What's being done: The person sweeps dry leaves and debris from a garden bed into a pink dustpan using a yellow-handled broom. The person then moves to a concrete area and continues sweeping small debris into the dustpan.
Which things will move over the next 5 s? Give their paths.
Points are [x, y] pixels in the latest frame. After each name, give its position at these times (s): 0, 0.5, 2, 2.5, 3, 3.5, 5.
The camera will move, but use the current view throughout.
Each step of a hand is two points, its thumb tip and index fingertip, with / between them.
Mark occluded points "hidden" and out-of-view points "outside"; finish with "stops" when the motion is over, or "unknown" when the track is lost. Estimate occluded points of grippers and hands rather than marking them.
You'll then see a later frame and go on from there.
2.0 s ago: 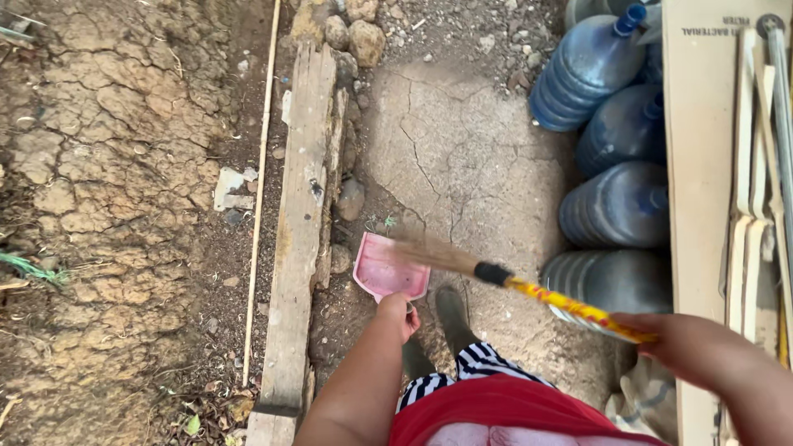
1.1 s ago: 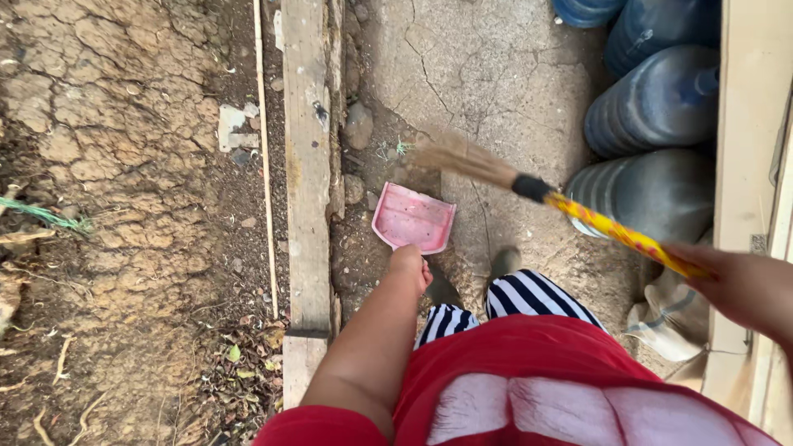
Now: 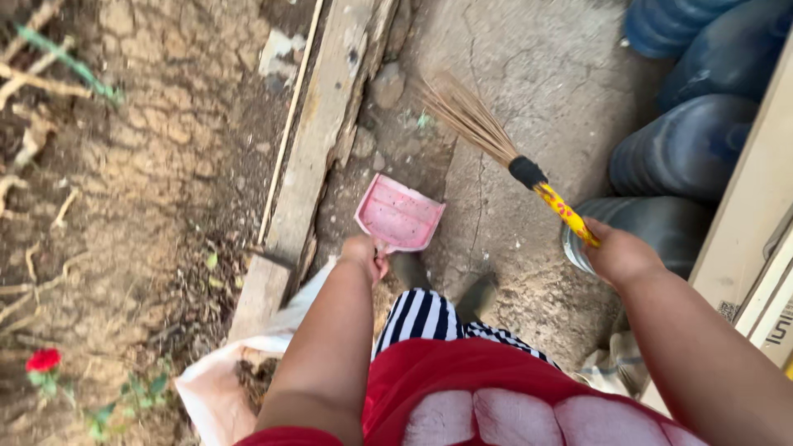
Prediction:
pink dustpan: [399, 214] [399, 217] [426, 198] [455, 96] outside outside outside
yellow-handled broom: [541, 188] [546, 228] [601, 214] [651, 111] outside outside outside
left hand: [374, 244]/[374, 242] [380, 245]/[381, 243] [403, 223]/[402, 219] [415, 122]/[414, 120] outside outside outside
right hand: [581, 251]/[585, 221] [603, 289]/[601, 258] [647, 297]/[651, 260] [693, 195]/[698, 161] [752, 49]/[760, 13] outside outside

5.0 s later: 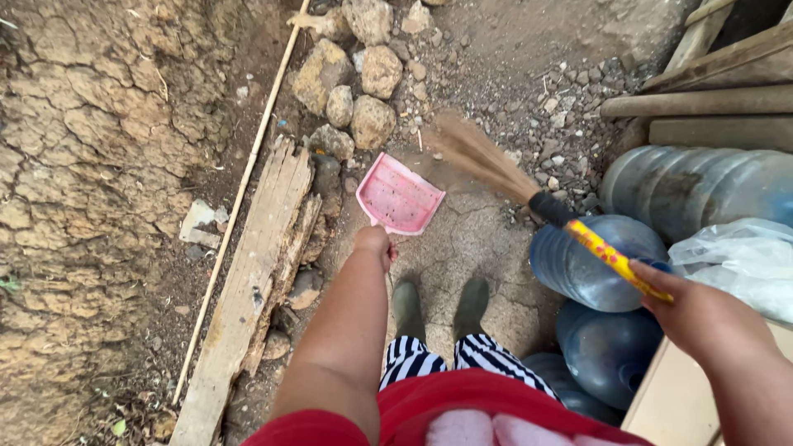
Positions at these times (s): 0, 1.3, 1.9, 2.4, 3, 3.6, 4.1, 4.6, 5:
pink dustpan: [399, 196] [395, 196] [401, 198] [402, 196] [405, 197] [412, 188] [413, 182] [417, 185] [406, 192]
yellow-handled broom: [574, 227] [542, 235] [548, 168] [544, 161] [551, 164] [563, 159] [545, 163] [544, 160] [550, 156]
left hand: [379, 231]/[385, 230] [377, 233]/[383, 229] [383, 233]/[385, 228] [385, 239]/[392, 230] [386, 238]/[394, 232] [392, 228]/[398, 222] [383, 222]/[390, 223] [389, 216]/[397, 218] [390, 222]/[398, 222]
right hand: [643, 299]/[633, 268] [611, 293]/[598, 266] [609, 226]/[603, 198] [609, 215]/[595, 186] [611, 224]/[598, 194] [623, 221]/[614, 191] [592, 219]/[583, 192] [592, 211]/[586, 194] [607, 211]/[596, 187]

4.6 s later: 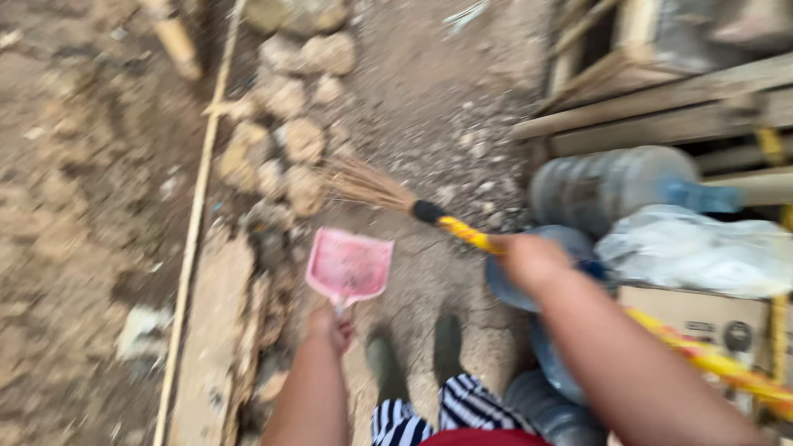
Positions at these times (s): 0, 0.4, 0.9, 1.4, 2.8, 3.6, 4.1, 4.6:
pink dustpan: [349, 266] [340, 276] [332, 275] [331, 276] [325, 291] [329, 288] stops
yellow-handled broom: [446, 222] [449, 218] [457, 219] [475, 242] [459, 247] [465, 248] [473, 255] [478, 265]
left hand: [330, 304]/[339, 303] [333, 311]/[340, 308] [335, 316]/[338, 309] [334, 317]/[338, 310] [324, 333]/[327, 327] [326, 334]/[328, 326] [323, 336]/[328, 326] [328, 331]/[332, 322]
right hand: [501, 257]/[492, 242] [511, 255]/[497, 235] [530, 258]/[515, 234] [550, 283]/[536, 261] [552, 278]/[518, 256] [546, 280]/[515, 262] [554, 293]/[527, 270] [566, 304]/[536, 278]

